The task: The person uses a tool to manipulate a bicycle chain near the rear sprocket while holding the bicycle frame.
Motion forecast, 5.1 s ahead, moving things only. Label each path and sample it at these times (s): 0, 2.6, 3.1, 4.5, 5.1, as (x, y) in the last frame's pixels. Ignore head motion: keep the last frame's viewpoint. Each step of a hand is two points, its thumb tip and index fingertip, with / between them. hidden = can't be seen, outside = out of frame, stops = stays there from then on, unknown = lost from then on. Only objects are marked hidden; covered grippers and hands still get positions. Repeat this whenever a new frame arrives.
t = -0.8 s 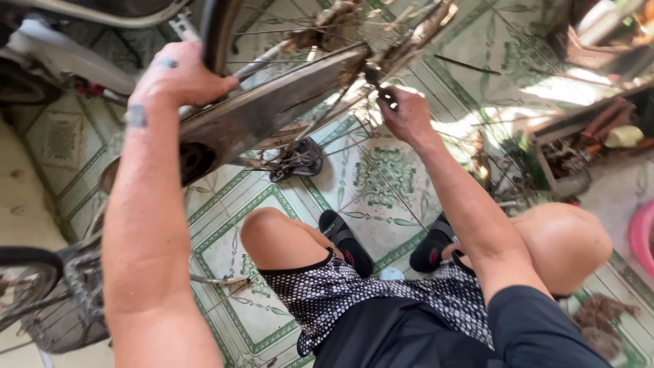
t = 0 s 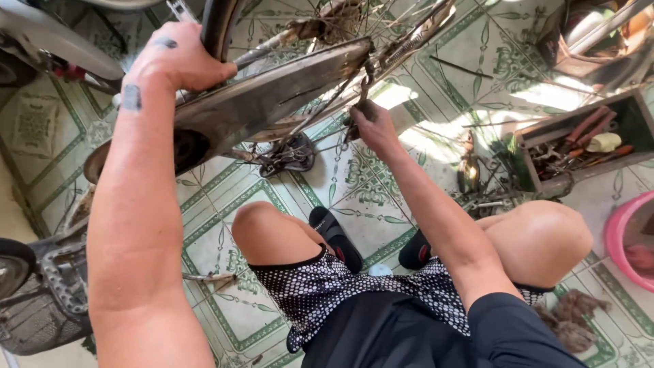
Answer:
dark metal wrench: (364, 103) (366, 86) (378, 91) (387, 92) (381, 90)
left hand: (234, 71)/(217, 58) (243, 47)/(226, 42) (235, 63)/(214, 45) (241, 71)/(222, 51) (240, 70)/(218, 56)
right hand: (355, 109)/(353, 111) (355, 86)/(351, 88) (373, 96)/(372, 95) (385, 98)/(389, 99) (378, 99)/(378, 98)

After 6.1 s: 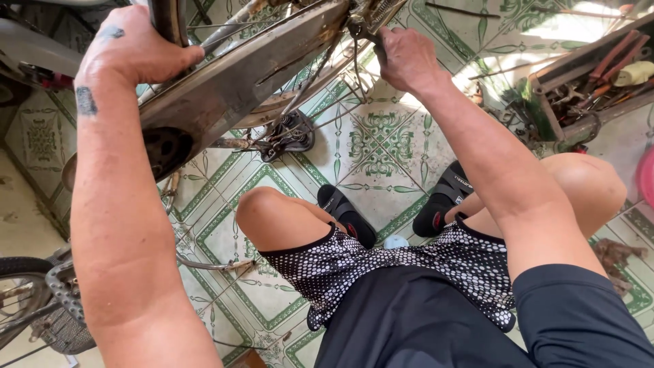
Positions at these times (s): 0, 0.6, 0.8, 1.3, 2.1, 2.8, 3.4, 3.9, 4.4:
dark metal wrench: (376, 43) (370, 43) (348, 51) (376, 45) (375, 42) (352, 47) (379, 41) (374, 38) (350, 45)
right hand: (377, 47)/(381, 39) (368, 50)/(370, 47) (343, 58)/(341, 62) (371, 54)/(373, 51) (374, 46)/(380, 40) (346, 57)/(346, 61) (378, 51)/(386, 47) (374, 49)/(382, 50) (339, 56)/(341, 60)

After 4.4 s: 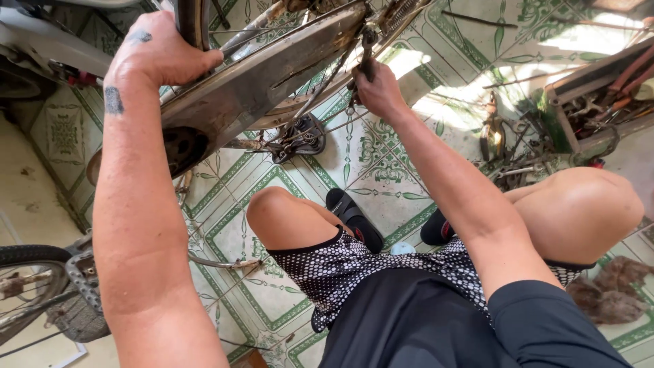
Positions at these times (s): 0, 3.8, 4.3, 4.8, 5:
dark metal wrench: (367, 63) (399, 44) (381, 58) (364, 73) (379, 64)
right hand: (355, 73)/(356, 76) (408, 46)/(412, 46) unknown

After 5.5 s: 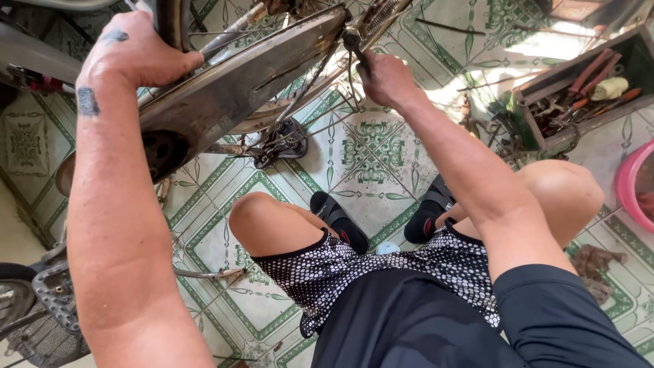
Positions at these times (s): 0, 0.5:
dark metal wrench: (362, 58) (342, 65)
right hand: (359, 68)/(363, 71) (328, 74)/(327, 79)

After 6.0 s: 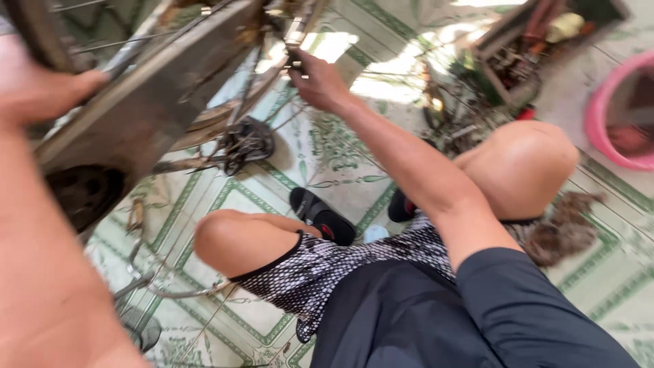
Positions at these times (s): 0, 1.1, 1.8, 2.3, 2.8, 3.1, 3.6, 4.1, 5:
dark metal wrench: (296, 61) (316, 40) (303, 58) (311, 49) (298, 53) (286, 55) (309, 50) (301, 48) (275, 70)
right hand: (293, 71)/(290, 55) (313, 44)/(314, 34) (304, 73)/(306, 69) (309, 56)/(319, 56) (295, 66)/(293, 61) (279, 69)/(282, 74) (310, 57)/(315, 56) (304, 55)/(311, 52) (261, 78)/(261, 88)

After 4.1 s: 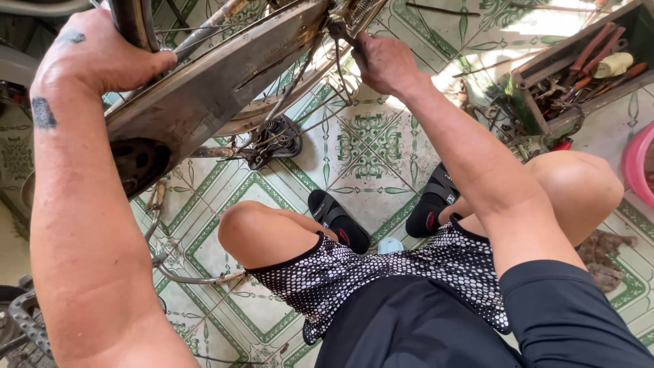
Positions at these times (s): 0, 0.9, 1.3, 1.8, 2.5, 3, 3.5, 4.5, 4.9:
dark metal wrench: (355, 44) (327, 63) (356, 77) (345, 68) (335, 89) (357, 57) (345, 61) (358, 50) (347, 60)
left hand: (172, 59)/(142, 33) (170, 66)/(141, 49) (171, 59)/(146, 46) unknown
right hand: (356, 52)/(363, 49) (312, 69)/(309, 79) (349, 84)/(350, 87) (337, 77)/(341, 82) (323, 93)/(322, 99) (352, 67)/(357, 63) (337, 69)/(337, 75) (356, 61)/(364, 64) (347, 70)/(351, 76)

